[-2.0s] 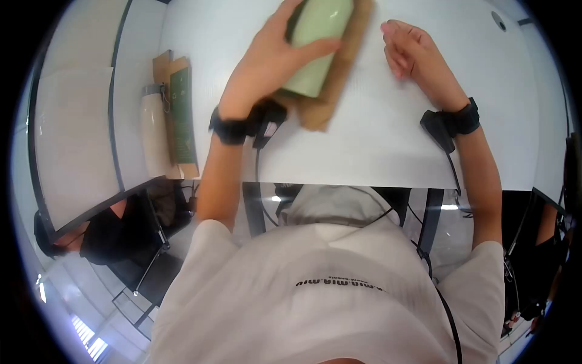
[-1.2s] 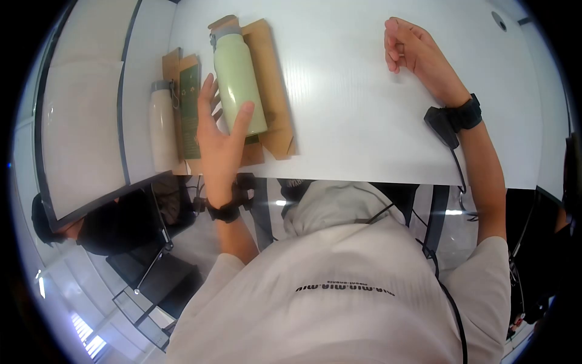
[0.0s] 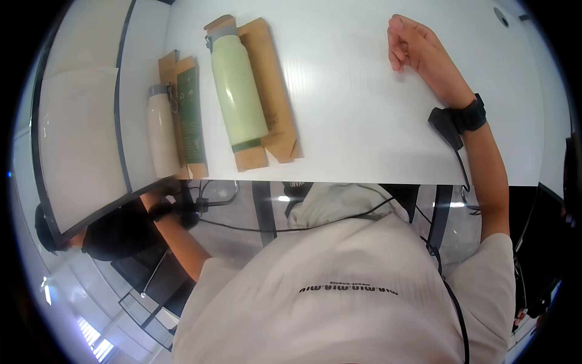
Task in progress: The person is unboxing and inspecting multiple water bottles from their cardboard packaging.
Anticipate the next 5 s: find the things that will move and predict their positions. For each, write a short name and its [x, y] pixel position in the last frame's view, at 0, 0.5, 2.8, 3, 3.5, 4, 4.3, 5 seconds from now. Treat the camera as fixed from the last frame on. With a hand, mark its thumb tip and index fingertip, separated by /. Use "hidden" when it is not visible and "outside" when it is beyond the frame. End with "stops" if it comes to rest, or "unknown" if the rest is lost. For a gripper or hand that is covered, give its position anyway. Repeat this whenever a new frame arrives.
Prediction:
brown and green cardboard box: hidden hidden [183, 105] [465, 67] [415, 28] [408, 25] [397, 29] [399, 36]
left hand: [130, 164]/[124, 163] [128, 155]/[124, 153] [168, 167]/[179, 139] [464, 55]/[438, 30] [401, 5]/outside outside outside outside

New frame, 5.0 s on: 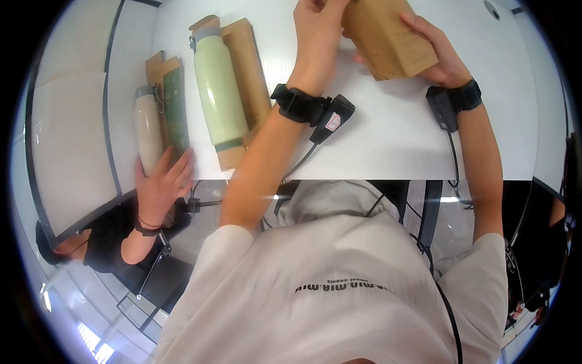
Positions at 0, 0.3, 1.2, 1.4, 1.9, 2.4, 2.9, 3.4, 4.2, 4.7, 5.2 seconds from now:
light green water bottle: [219, 87] [219, 87] [206, 85] [187, 91] [150, 122] [148, 125] [151, 133] [151, 138] [154, 124] stops
flattened brown cardboard box: [245, 89] [245, 89] [234, 41] [217, 41] [170, 76] [170, 77] [171, 84] [170, 86] [171, 118] stops
brown and green cardboard box: [386, 32] [388, 24] [386, 17] [386, 16] [386, 16] [384, 14] [384, 14] [381, 15] [363, 28] [364, 27] outside
left hand: outside [379, 36]/outside [256, 76]/[269, 40] [233, 81]/[235, 49] [185, 104]/[180, 75] [183, 110]/[182, 77] [185, 121]/[182, 87] [185, 121]/[187, 87] outside outside outside
right hand: [406, 5]/[377, 9] outside/[365, 1] outside outside outside outside outside outside [403, 1]/[363, 13] [412, 4]/[377, 12] outside

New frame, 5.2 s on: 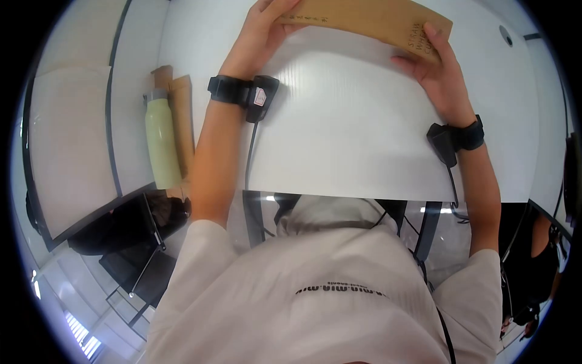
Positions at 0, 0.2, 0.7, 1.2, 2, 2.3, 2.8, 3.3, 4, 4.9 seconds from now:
brown and green cardboard box: [368, 18] [369, 15] [356, 12] [370, 29] [365, 44] [365, 43] [363, 40] [372, 56] [394, 10] [410, 5]
left hand: outside outside outside outside outside outside outside [326, 5]/outside [396, 100]/outside [382, 65]/outside
right hand: [434, 24]/[404, 17] [435, 17]/[404, 16] [437, 20]/[413, 15] [421, 40]/[387, 14] [401, 59]/[385, 26] [402, 58]/[385, 26] [414, 46]/[387, 19] [413, 70]/[384, 28] [417, 27]/[395, 16] [426, 18]/[392, 13]

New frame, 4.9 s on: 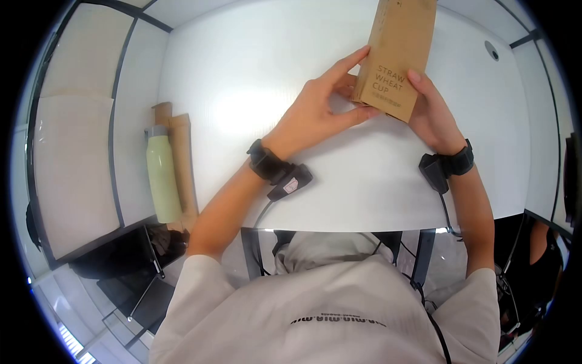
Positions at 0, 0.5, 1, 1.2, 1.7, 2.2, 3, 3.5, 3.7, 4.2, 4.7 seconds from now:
brown and green cardboard box: [398, 50] [400, 47] [401, 48] [404, 45] [399, 48] [406, 52] [384, 87] [378, 88] [389, 69] [402, 65] [404, 81]
pink water bottle: hidden hidden hidden hidden hidden hidden hidden [248, 47] [239, 75] [269, 85] [277, 82]
left hand: [372, 114]/[368, 46] [367, 108]/[366, 46] [372, 116]/[364, 40] [367, 114]/[365, 39] [362, 103]/[363, 52] [346, 81]/[350, 51] [271, 41]/[308, 36] [201, 39]/[230, 25] [202, 45]/[234, 35] [240, 42]/[271, 41] [243, 39]/[276, 37]
right hand: [413, 63]/[382, 56] [412, 65]/[386, 55] [399, 76]/[387, 55] [400, 77]/[391, 53] [406, 67]/[386, 53] [430, 57]/[406, 59] [433, 75]/[396, 89] [433, 118]/[396, 90] [406, 81]/[395, 61] [418, 65]/[398, 68] [418, 54]/[370, 62]

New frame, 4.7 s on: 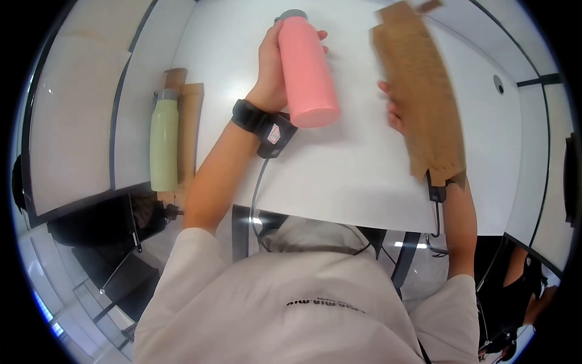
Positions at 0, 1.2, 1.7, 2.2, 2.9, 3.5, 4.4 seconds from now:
brown and green cardboard box: [421, 94] [389, 89] stops
pink water bottle: [306, 69] [313, 71] [313, 72] [315, 71] stops
left hand: [285, 22]/[315, 27] [291, 19]/[322, 27] [292, 19]/[322, 26] [294, 19]/[322, 27] [297, 19]/[325, 28] [298, 20]/[326, 30] [294, 15]/[335, 42]
right hand: [439, 74]/[393, 70] [415, 91]/[392, 86] [412, 92]/[392, 86] [411, 93]/[394, 82] [411, 93]/[394, 83] [411, 93]/[395, 82] [407, 99]/[394, 83]

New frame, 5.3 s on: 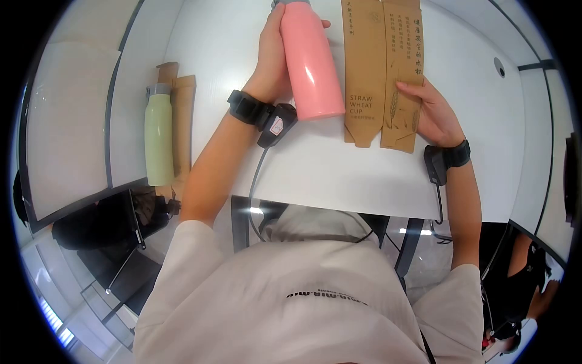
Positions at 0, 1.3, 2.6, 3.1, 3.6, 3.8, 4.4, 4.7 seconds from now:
brown and green cardboard box: [383, 71] [383, 72] [382, 72] [382, 72] [382, 73] [382, 73] [387, 77] [399, 79]
pink water bottle: [310, 57] [311, 58] [313, 57] [307, 58] [307, 59] [310, 57] [353, 75] [368, 81]
left hand: [281, 2]/[326, 25] outside/[325, 24] [279, 9]/[326, 19] [268, 4]/[312, 10] [268, 6]/[310, 9] [268, 5]/[312, 11] [333, 38]/[320, 14] [373, 63]/[350, 13]

